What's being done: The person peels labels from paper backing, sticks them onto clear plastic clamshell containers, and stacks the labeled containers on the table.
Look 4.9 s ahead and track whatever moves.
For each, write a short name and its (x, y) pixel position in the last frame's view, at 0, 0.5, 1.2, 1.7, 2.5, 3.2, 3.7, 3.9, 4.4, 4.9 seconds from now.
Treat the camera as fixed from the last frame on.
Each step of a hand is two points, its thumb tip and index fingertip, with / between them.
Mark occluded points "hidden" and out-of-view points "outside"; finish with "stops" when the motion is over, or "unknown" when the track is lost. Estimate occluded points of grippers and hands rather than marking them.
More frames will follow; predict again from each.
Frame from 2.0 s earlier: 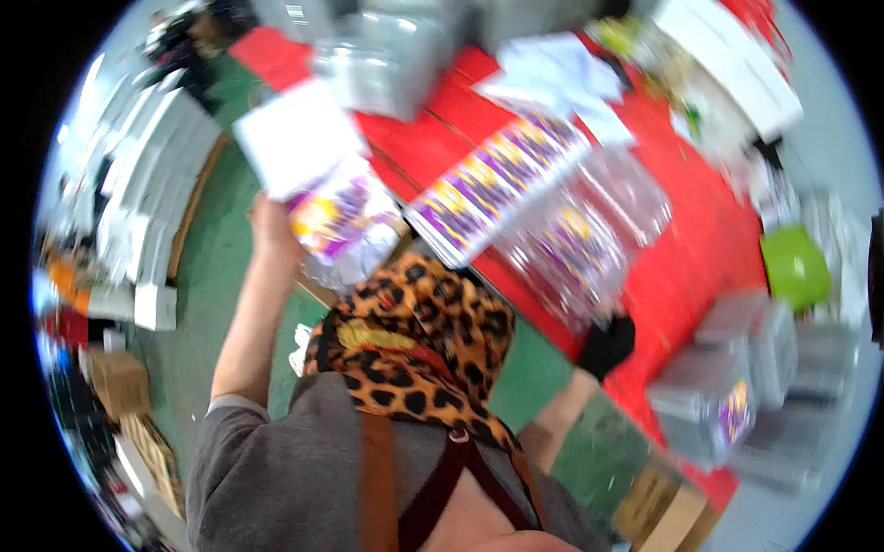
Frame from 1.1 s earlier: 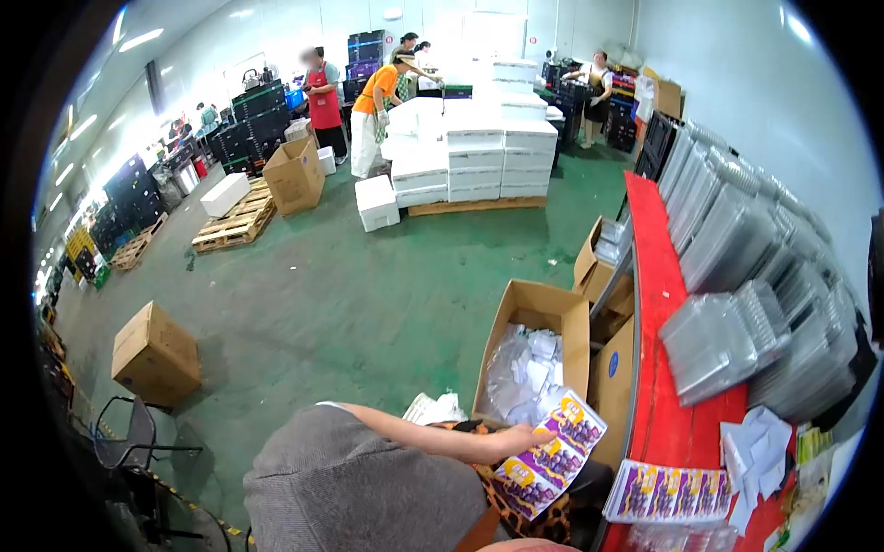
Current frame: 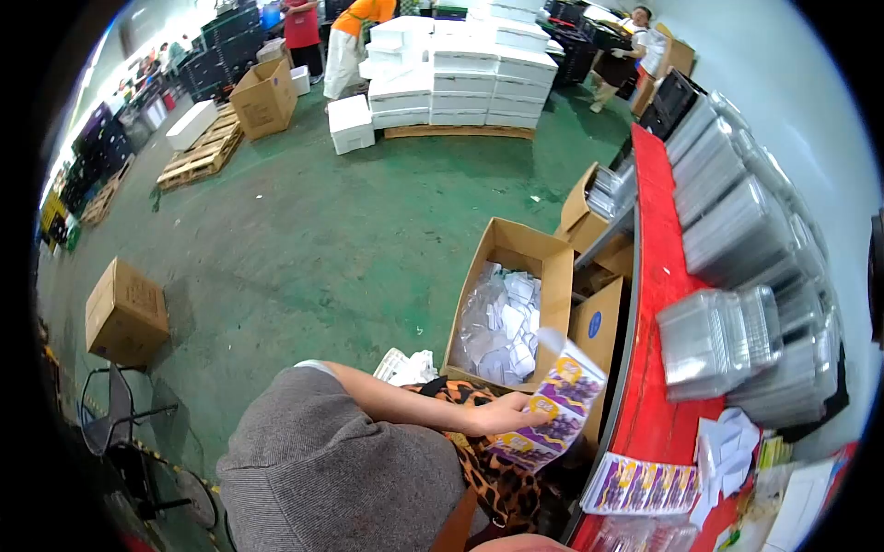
grape label backing sheet: (552, 407) (641, 512) (629, 526) (644, 532) (667, 536) outside outside outside outside outside
small stack of clear clamshells: (642, 535) outside outside outside outside outside stops
purple grape label: hidden hidden (663, 520) (679, 528) (706, 523) outside outside outside outside outside
purple grape label: hidden hidden (627, 526) (642, 533) (669, 534) outside outside outside outside outside
purple grape label: hidden hidden (590, 535) (606, 537) (628, 545) (617, 551) outside outside hidden hidden
left hand: (551, 419)/(555, 420) (645, 527)/(618, 517) (648, 518)/(633, 514) (665, 523)/(647, 522) (687, 515)/(675, 526) outside outside outside outside outside
right hand: (585, 499)/(594, 503) (584, 551)/outside outside outside outside outside outside outside outside outside

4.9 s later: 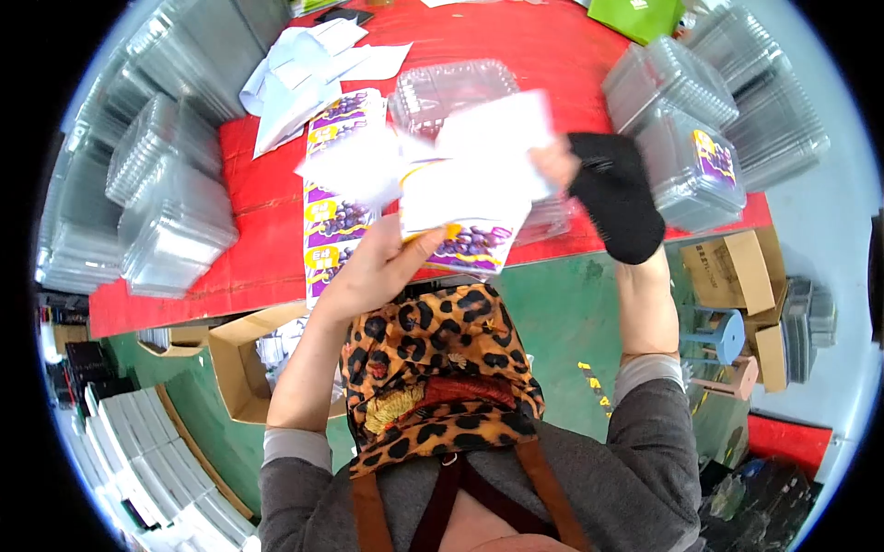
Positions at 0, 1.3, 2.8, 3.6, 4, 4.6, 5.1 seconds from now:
grape label backing sheet: (449, 204) (380, 166) (390, 215) (445, 178) (429, 157) (421, 165) (385, 152)
small stack of clear clamshells: (456, 103) (456, 103) (471, 143) (458, 89) (458, 89) (458, 89) (498, 151)
purple grape label: (495, 135) (479, 191) (474, 149) hidden hidden hidden hidden
purple grape label: (467, 241) (388, 164) (365, 191) (443, 152) (438, 185) (690, 143) (504, 214)
purple grape label: hidden hidden (416, 250) (455, 230) (449, 227) (442, 224) (390, 162)
left hand: (443, 234)/(450, 218) (342, 154)/(371, 128) (330, 199)/(359, 174) (423, 213)/(439, 203) (452, 231)/(464, 227) (420, 210)/(420, 199) (370, 160)/(403, 133)
right hand: (539, 160)/(528, 154) (487, 227)/(479, 197) (586, 186)/(559, 191) (500, 197)/(498, 200) (469, 231)/(449, 190) (705, 174)/(685, 160) (535, 235)/(523, 213)

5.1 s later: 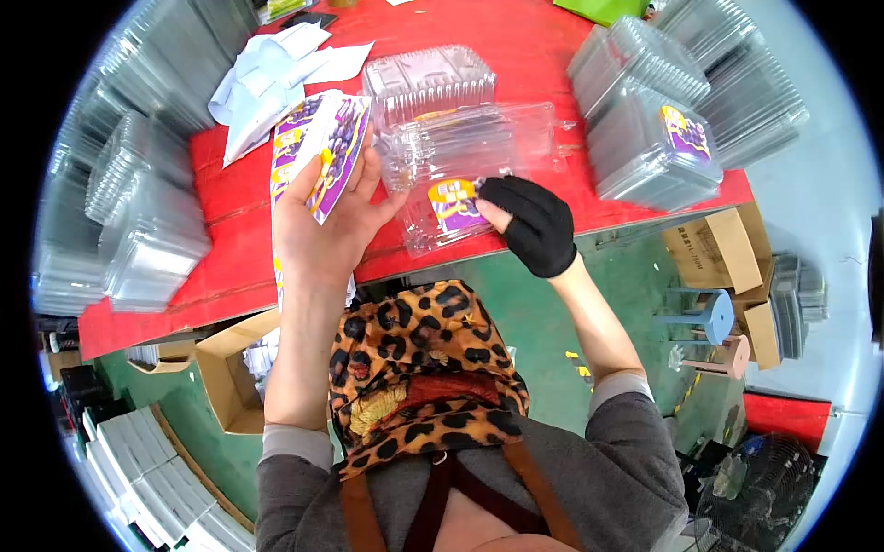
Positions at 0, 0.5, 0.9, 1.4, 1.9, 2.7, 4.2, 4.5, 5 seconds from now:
grape label backing sheet: (336, 149) (330, 147) (331, 150) (334, 156) (339, 159) (340, 163) (340, 171) (360, 126) (341, 141)
small stack of clear clamshells: (449, 138) (443, 137) (438, 145) (440, 140) (441, 140) (440, 137) (382, 100) stops
purple grape label: (463, 203) (450, 179) (449, 190) (455, 180) (455, 180) (451, 147) hidden hidden hidden
purple grape label: (341, 159) (336, 156) (338, 159) (342, 165) (352, 167) (356, 171) (395, 187) (405, 151) (394, 152)
left hand: (321, 158)/(354, 128) (317, 153)/(354, 124) (319, 159)/(350, 130) (322, 165)/(350, 140) (330, 171)/(358, 149) (330, 173)/(350, 156) (359, 184)/(374, 181) (371, 200)/(387, 192) (395, 210)/(398, 200)
right hand: (496, 221)/(481, 200) (480, 192)/(463, 178) (478, 222)/(471, 198) (543, 204)/(539, 200) (547, 204)/(541, 200) (557, 189)/(544, 196) (443, 200)/(410, 185) (451, 172)/(436, 158) (415, 210)/(410, 195)

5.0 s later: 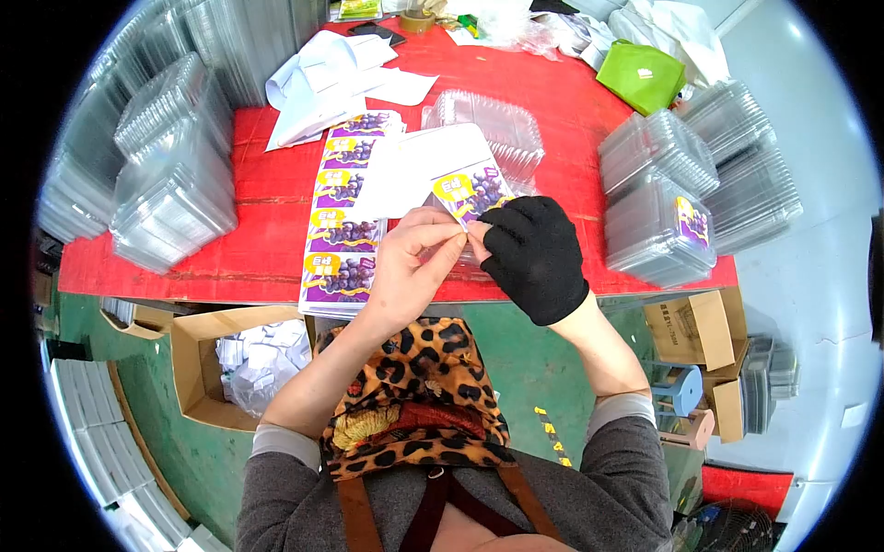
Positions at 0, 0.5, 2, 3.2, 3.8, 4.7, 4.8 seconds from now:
grape label backing sheet: (428, 168) (383, 184) (403, 164) (421, 186) (398, 186) (312, 37) (302, 57)
small stack of clear clamshells: (497, 145) (497, 145) (494, 200) (507, 180) (692, 176) hidden hidden
purple grape label: (474, 193) (474, 221) (498, 233) (514, 200) (704, 208) (703, 220) (703, 220)
left hand: (458, 244)/(463, 236) (460, 254)/(464, 242) (432, 162)/(457, 157) (420, 216)/(411, 211) (376, 220)/(386, 221) (351, 66)/(326, 53) (332, 112)/(309, 77)
right hand: (482, 248)/(484, 235) (500, 219)/(502, 215) (516, 243)/(506, 230) (566, 212)/(546, 197) (739, 234)/(731, 229) (650, 237)/(659, 218) (619, 237)/(625, 218)

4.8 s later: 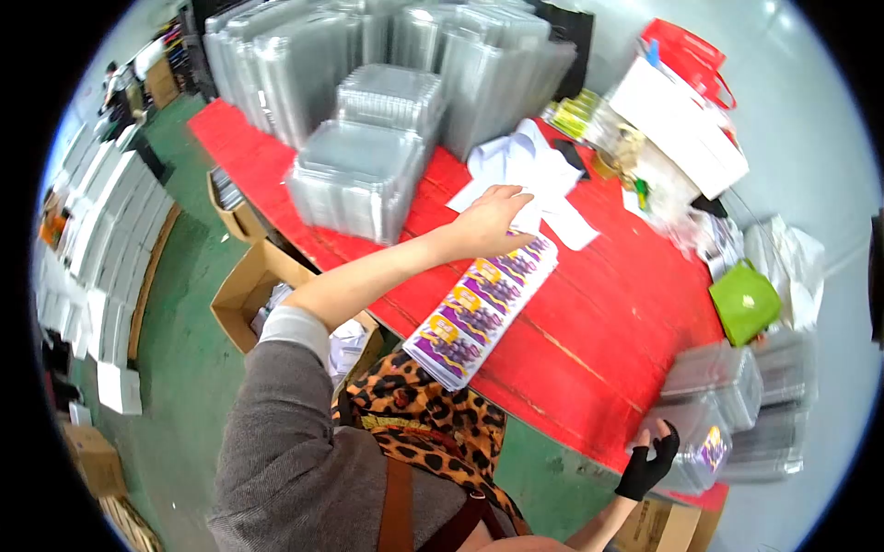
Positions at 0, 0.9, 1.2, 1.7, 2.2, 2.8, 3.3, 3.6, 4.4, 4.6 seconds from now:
tall stack of labeled clamshells: (702, 414) (702, 414) (702, 414) (702, 414) (702, 414) (702, 414) (702, 414) (707, 414) (721, 397) (721, 399)
tall stack of clear clamshells: (366, 152) (354, 188) (346, 190) (351, 182) (375, 199) (630, 383) (606, 347) (599, 325) stops
purple grape label: (713, 450) (713, 450) (713, 450) (713, 450) (713, 450) (713, 450) (713, 450) (716, 451) (735, 437) (736, 438)
left hand: (528, 237)/(527, 195) (277, 217)/(245, 222) (263, 229)/(263, 237) (260, 244)/(263, 243) (284, 284)/(282, 274) (543, 422)/(523, 367) (535, 397)/(513, 362) (514, 372)/(516, 327) (535, 368)/(537, 336) unknown
right hand: (647, 434)/(659, 424) (482, 166)/(481, 153) (469, 127)/(459, 136) (404, 178)/(401, 182) (389, 218)/(390, 209) (624, 399)/(624, 387) (609, 396)/(601, 388) (685, 430)/(713, 426) (714, 435)/(732, 438) unknown

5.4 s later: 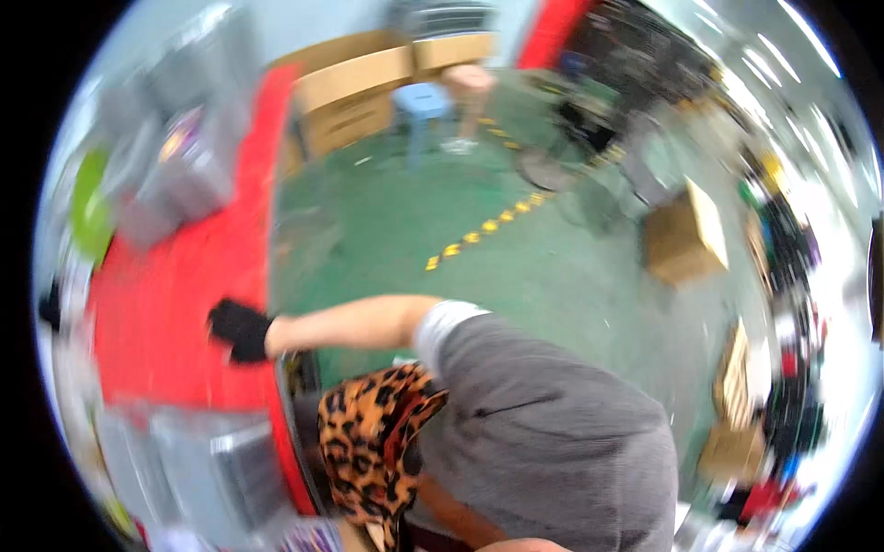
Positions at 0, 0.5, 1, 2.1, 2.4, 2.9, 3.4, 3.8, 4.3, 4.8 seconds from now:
grape label backing sheet: (311, 535) (257, 550) outside outside outside outside outside outside outside (244, 548)
purple grape label: hidden (197, 538) outside (198, 499) (204, 496) (201, 483) (201, 483) (177, 481) hidden hidden
purple grape label: hidden (223, 539) outside outside outside outside outside outside outside outside
left hand: (214, 541)/(204, 537) (224, 551)/outside outside outside outside outside outside outside outside outside
right hand: (233, 364)/(214, 340) (228, 353)/(214, 340) outside (206, 502)/(193, 512) (222, 506)/(203, 506) (193, 454)/(167, 431) (193, 422)/(190, 416) (169, 399)/(178, 407) outside outside/(168, 551)

